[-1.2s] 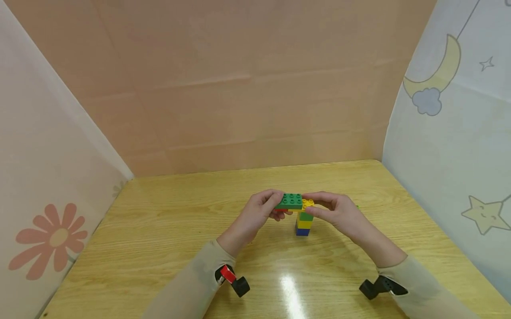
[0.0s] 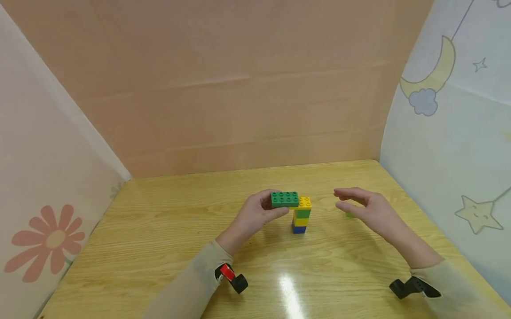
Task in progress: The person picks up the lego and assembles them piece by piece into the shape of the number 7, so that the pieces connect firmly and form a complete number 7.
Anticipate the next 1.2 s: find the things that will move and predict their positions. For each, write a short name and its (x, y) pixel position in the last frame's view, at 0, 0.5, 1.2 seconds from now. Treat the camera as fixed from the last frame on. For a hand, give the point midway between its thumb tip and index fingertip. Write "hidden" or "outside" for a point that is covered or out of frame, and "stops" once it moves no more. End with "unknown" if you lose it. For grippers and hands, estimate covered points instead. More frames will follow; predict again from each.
right hand: (342, 200) (360, 208) (362, 212)

